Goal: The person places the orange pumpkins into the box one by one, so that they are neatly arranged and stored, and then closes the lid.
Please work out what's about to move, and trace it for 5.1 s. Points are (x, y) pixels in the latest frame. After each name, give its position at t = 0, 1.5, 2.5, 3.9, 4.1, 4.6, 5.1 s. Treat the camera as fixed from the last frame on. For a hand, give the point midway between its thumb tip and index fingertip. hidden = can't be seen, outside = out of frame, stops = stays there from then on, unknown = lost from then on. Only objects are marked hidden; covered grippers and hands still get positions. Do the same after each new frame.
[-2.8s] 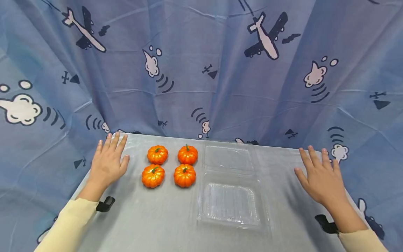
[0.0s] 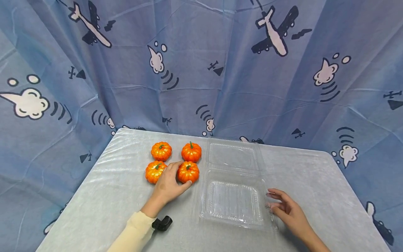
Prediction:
small orange pumpkin: (188, 173) (188, 172) (193, 172) (225, 181) (230, 184) (239, 191) (243, 201)
left hand: (194, 171) (194, 171) (198, 170) (230, 177) (235, 181) (244, 188) (247, 195)

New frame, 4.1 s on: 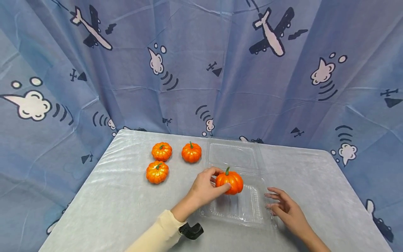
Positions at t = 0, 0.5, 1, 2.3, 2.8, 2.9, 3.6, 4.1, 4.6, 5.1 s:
small orange pumpkin: (229, 183) (238, 190) (243, 199) (248, 206) (251, 210) (251, 210) (253, 211) stops
left hand: (234, 179) (243, 187) (246, 194) (252, 201) (255, 205) (256, 205) (257, 206) (259, 206) (260, 204) (259, 202)

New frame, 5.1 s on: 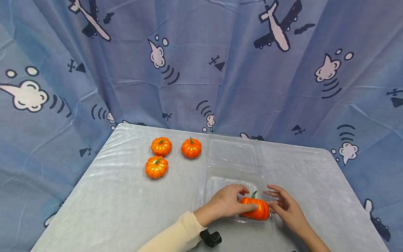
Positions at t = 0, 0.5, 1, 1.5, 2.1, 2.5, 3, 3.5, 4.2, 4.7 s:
left hand: (259, 200) (254, 196) (244, 186) (227, 176) (199, 167) (181, 162) (167, 162) (166, 166) stops

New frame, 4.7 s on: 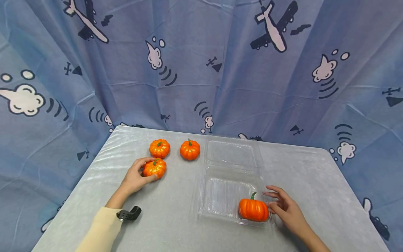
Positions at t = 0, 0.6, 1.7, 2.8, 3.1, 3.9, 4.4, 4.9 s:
small orange pumpkin: (155, 169) (158, 169) (180, 170) (206, 175) (214, 179) (225, 193) (227, 199) (226, 204)
left hand: (163, 167) (164, 166) (187, 166) (214, 170) (221, 174) (233, 187) (235, 194) (235, 198)

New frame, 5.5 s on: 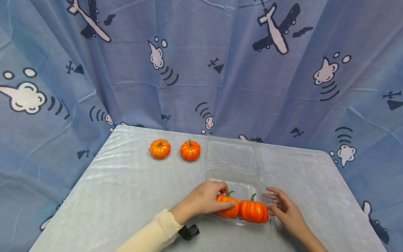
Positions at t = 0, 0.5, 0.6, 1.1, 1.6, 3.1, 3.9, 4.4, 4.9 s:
left hand: (237, 200) (237, 200) (237, 200) (239, 199) (240, 199) (240, 205) (239, 195) (230, 174) (217, 152)

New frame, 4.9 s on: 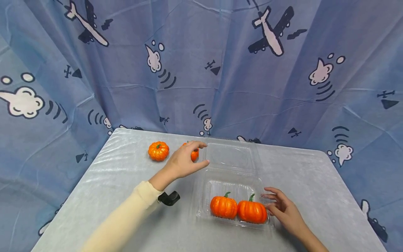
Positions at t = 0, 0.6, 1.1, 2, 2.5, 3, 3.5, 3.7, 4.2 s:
small orange pumpkin: (191, 153) (191, 153) (191, 153) (189, 152) (190, 153) (190, 152) (194, 153) (198, 153) (208, 157)
left hand: (215, 153) (206, 140) (202, 143) (199, 147) (199, 148) (199, 148) (205, 149) (209, 150) (219, 155)

